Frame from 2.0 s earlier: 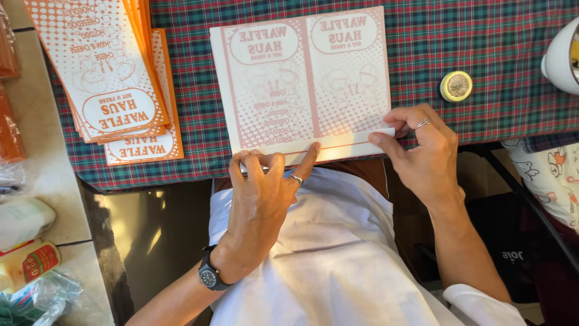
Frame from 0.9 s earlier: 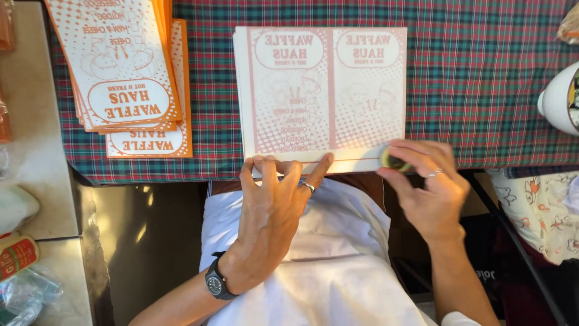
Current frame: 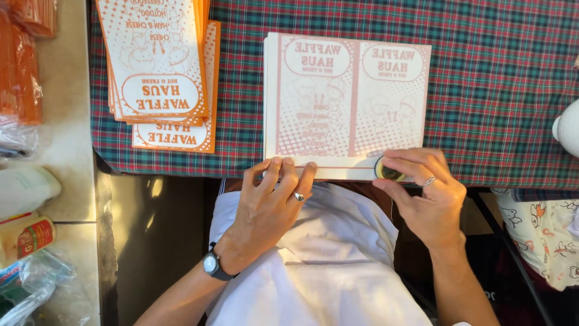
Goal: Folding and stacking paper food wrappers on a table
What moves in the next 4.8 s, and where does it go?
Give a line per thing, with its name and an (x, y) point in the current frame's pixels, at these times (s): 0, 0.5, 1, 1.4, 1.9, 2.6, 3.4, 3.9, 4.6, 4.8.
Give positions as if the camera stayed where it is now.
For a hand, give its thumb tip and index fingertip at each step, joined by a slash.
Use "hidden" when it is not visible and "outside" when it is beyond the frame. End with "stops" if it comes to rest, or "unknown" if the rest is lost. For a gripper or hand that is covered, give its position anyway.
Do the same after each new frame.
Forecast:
small round yellow lid: (389, 168) (335, 171) (311, 164) (249, 155) (231, 146) hidden hidden hidden (252, 151) (304, 163)
left hand: (305, 185)/(312, 165) (311, 183)/(313, 159) (328, 182)/(325, 164) (256, 162)/(251, 157) (244, 154)/(237, 142) (249, 151)/(255, 141) (283, 159)/(277, 167) (282, 168)/(274, 158) (261, 168)/(261, 156) (307, 182)/(313, 167)
right hand: (373, 176)/(386, 163) (322, 179)/(331, 155) (340, 175)/(339, 170) (337, 174)/(337, 171) (338, 171)/(336, 175) (338, 175)/(337, 171) (339, 171)/(340, 173) stops

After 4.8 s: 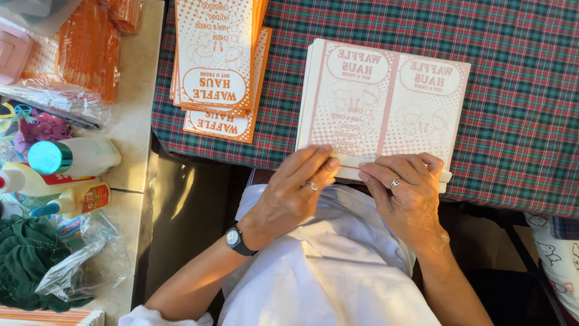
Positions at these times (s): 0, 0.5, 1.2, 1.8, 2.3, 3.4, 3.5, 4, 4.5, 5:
orange and white Waffle Haus paper wrapper: (385, 110) (385, 110) (386, 112) (362, 100) (368, 91) (372, 94) stops
small round yellow lid: (332, 159) (278, 121) (275, 127) stops
left hand: (334, 176)/(341, 162) (280, 139)/(292, 127) (309, 161)/(301, 171) (327, 159)/(335, 160) (376, 166)/(366, 183) (405, 167)/(390, 167) (406, 168)/(390, 165) (403, 164)/(389, 162) (399, 165)/(397, 154) (397, 167)/(400, 149)
right hand: (363, 170)/(364, 168) (365, 174)/(365, 169) (361, 170)/(365, 170) (403, 140)/(390, 150) (416, 168)/(419, 165) (418, 177)/(427, 166) (420, 172)/(424, 167) (417, 167)/(422, 171) (413, 169)/(422, 169) (431, 181)/(414, 185)

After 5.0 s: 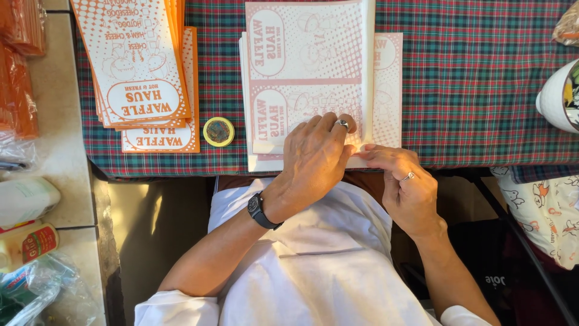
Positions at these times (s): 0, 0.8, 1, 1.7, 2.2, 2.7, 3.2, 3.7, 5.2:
small round yellow lid: (218, 131) (218, 131) (218, 131) (218, 131) (226, 136) (293, 156) (237, 150) (309, 153) (261, 159)
left hand: (349, 149)/(348, 130) (282, 154)/(268, 154) (278, 151)/(261, 154) (268, 147)/(249, 143) (257, 141)/(250, 132) (303, 177)/(311, 158) (242, 158)/(244, 137) (321, 167)/(324, 144) (287, 159)/(276, 139)
right hand: (381, 158)/(366, 165) (334, 185)/(335, 155) (332, 183)/(332, 155) (333, 179)/(329, 152) (336, 176)/(324, 155) (336, 170)/(326, 155) (344, 173)/(326, 157) (376, 184)/(360, 146) (376, 181)/(357, 155)

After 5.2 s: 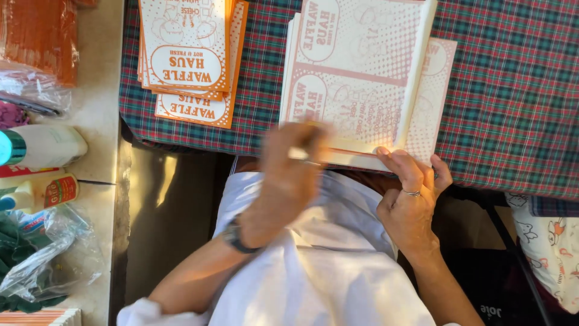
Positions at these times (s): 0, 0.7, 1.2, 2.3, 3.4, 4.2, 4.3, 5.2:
orange and white Waffle Haus paper wrapper: (356, 75) (354, 77) (358, 75) (340, 83) (330, 131) (327, 156) (327, 158) (336, 173)
small round yellow lid: (308, 139) (367, 156) (395, 161) (403, 101) (495, 63) stops
left hand: (324, 147)/(318, 125) (368, 162)/(394, 146) (352, 171)/(351, 146) (356, 173)/(371, 167) (382, 159)/(387, 162) (365, 134)/(362, 123) (369, 137)/(368, 132) (357, 150)/(359, 143)
right hand: (404, 186)/(392, 156) (380, 182)/(378, 160) (381, 170)/(393, 166) (376, 104)/(402, 91) (378, 146)/(378, 134) (378, 192)/(390, 173) (379, 183)/(386, 174) (381, 185)/(386, 183)

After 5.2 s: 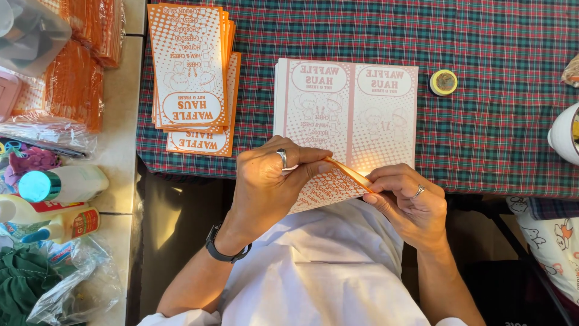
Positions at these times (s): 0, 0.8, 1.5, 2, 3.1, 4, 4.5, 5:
orange and white Waffle Haus paper wrapper: (318, 184) (382, 91) (344, 115) (344, 117) (345, 113) (344, 113) stops
small round yellow lid: (443, 82) (443, 82) (443, 82) (443, 82) (346, 167) (375, 159) (371, 74) (368, 66)
left hand: (330, 161)/(330, 155) (347, 147)/(378, 138) (323, 171)/(324, 170) (325, 162)/(328, 161) (321, 166)/(329, 138) (327, 163)/(346, 161) (322, 163)/(341, 143) (323, 164)/(333, 131)
right hand: (361, 192)/(365, 190) (442, 150)/(446, 147) (366, 169)/(367, 170) (366, 169)/(366, 171) (339, 173)/(341, 164) (362, 160)/(372, 152) (350, 77)/(364, 63) (347, 75)/(365, 61)

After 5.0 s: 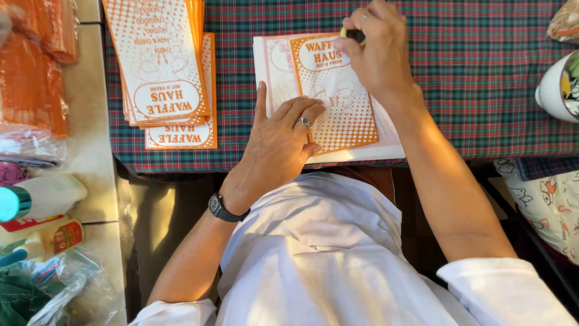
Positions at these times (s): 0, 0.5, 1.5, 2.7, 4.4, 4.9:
orange and white Waffle Haus paper wrapper: (334, 93) (333, 91) (339, 94) (344, 102) (138, 40) (154, 54)
small round yellow lid: (353, 35) (379, 138) (370, 90) (444, 110) stops
left hand: (315, 145)/(322, 109) (320, 146)/(318, 94) (317, 151)/(322, 107) (333, 174)/(340, 137) outside (210, 72)/(128, 18)
right hand: (331, 47)/(349, 31) (365, 141)/(375, 133) (355, 93)/(367, 87) outside unknown

